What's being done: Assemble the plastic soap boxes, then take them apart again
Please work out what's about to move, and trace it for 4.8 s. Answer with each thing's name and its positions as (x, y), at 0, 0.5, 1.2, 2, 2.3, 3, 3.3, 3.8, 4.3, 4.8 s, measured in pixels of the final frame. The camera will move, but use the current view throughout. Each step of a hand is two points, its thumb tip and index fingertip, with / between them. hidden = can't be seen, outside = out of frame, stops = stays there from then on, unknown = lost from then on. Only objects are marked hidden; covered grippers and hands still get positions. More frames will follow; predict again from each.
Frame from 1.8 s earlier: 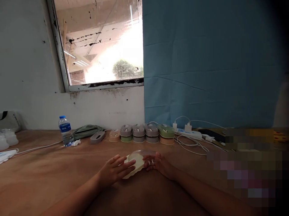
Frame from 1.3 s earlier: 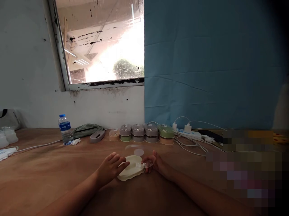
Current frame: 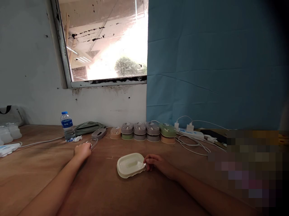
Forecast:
cream soap box base: (131, 166) (131, 166) (131, 165) (145, 136) (143, 139) (139, 158) (123, 150) (112, 138) (112, 134) (110, 135)
pink soap box shell: (116, 134) (116, 134) (117, 134) (133, 159) (145, 173) stops
clear plastic soap box lid: (116, 130) (116, 130) (117, 130) (133, 153) (147, 164) stops
left hand: (89, 149)/(90, 150) (94, 150)/(94, 145) (120, 136)/(114, 129) (131, 167)/(128, 149) (132, 169)/(132, 148) (131, 169)/(135, 165) (123, 155)/(123, 155) (113, 142)/(112, 143) (109, 137)/(109, 139) (128, 152)/(130, 147)
right hand: (146, 159)/(144, 163) (147, 171)/(143, 165) (147, 173)/(141, 166) (154, 148)/(152, 146) (154, 147)/(152, 147) (151, 153)/(149, 151) (150, 156)/(149, 152) (151, 156)/(149, 153) (151, 157)/(149, 154) (152, 154)/(149, 154)

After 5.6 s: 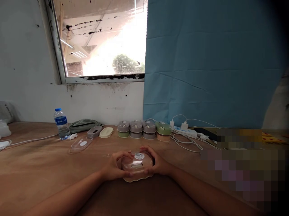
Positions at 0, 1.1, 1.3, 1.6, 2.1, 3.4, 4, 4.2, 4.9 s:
clear plastic soap box lid: (137, 161) (121, 149) (118, 147) (117, 147) (117, 147) (84, 142) stops
left hand: (132, 177)/(133, 160) (113, 141)/(113, 142) (111, 142)/(110, 140) (112, 144)/(111, 142) (117, 153)/(116, 150) (85, 142)/(86, 141) (86, 143)/(86, 142) (86, 143)/(86, 143) (86, 146)/(87, 144)
right hand: (146, 174)/(141, 149) (147, 181)/(139, 149) (147, 181)/(139, 151) (146, 180)/(139, 152) (146, 180)/(138, 154) (146, 180)/(138, 156) unknown

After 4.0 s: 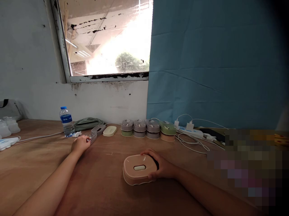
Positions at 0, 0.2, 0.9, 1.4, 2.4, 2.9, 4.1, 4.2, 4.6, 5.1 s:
pink soap box shell: (140, 169) (140, 169) (140, 169) (139, 169) (139, 169) (139, 169) (141, 162) (141, 162) (140, 161) (139, 158)
left hand: (90, 141)/(90, 140) (90, 141)/(90, 141) (90, 144)/(91, 142) (90, 143)/(91, 141) (90, 143)/(92, 142) (90, 144)/(92, 143) (131, 173)/(136, 164) (131, 170)/(135, 162) (130, 167)/(133, 160) (128, 162)/(131, 157)

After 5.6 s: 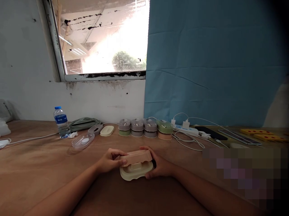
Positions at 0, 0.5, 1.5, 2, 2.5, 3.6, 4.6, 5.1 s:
pink soap box shell: (136, 158) (137, 158) (136, 158) (136, 158) (135, 158) (103, 127) (97, 126) (98, 126)
left hand: (126, 162)/(129, 157) (126, 163)/(129, 158) (126, 163)/(128, 159) (126, 163)/(129, 159) (126, 164)/(128, 159) (102, 131)/(101, 127) (97, 129)/(96, 127) (98, 130)/(96, 127)
right hand: (148, 180)/(141, 148) (149, 181)/(141, 148) (149, 182)/(141, 149) (149, 183)/(141, 149) (149, 183)/(141, 149) (149, 186)/(141, 146) stops

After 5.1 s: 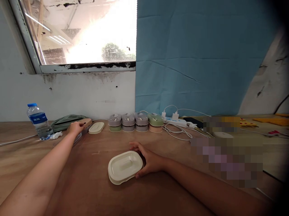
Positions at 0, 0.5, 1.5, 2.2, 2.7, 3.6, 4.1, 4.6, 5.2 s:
cream soap box base: (126, 167) (126, 167) (125, 167) (119, 163) (97, 124) (98, 125) (94, 126) stops
gray soap box: (115, 122) (115, 122) (115, 122) (115, 122) (115, 122) (115, 122) (115, 121) (109, 122) (124, 161)
clear plastic soap box lid: (115, 118) (115, 118) (115, 118) (115, 118) (115, 118) (115, 118) (115, 117) (108, 118) (124, 152)
right hand: (141, 183)/(131, 144) (141, 183)/(130, 144) (140, 182)/(130, 145) (136, 169)/(131, 144) (136, 168)/(131, 145) (136, 167)/(129, 158) (135, 167)/(129, 159) (134, 165)/(129, 153) (138, 171)/(130, 143)

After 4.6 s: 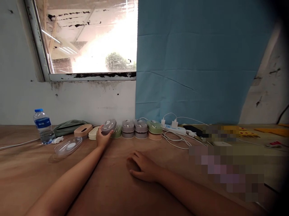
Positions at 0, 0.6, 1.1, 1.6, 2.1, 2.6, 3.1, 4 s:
gray soap box: (109, 128) (121, 167) (123, 171) stops
clear plastic soap box lid: (108, 124) (122, 159) (124, 162) (123, 163) (126, 158) (134, 142) (128, 153) (123, 161)
left hand: (112, 131)/(104, 125) (110, 179)/(115, 155) (109, 184)/(116, 155) (109, 184)/(115, 152) (112, 178)/(118, 151) (111, 166)/(115, 153) (110, 165)/(119, 160) (113, 174)/(118, 173)
right hand: (132, 172)/(127, 160) (135, 179)/(128, 150) (135, 179)/(130, 150) (135, 178)/(130, 151) (136, 153)/(132, 148) (145, 142)/(142, 143) (140, 149)/(140, 144) (133, 164)/(133, 151)

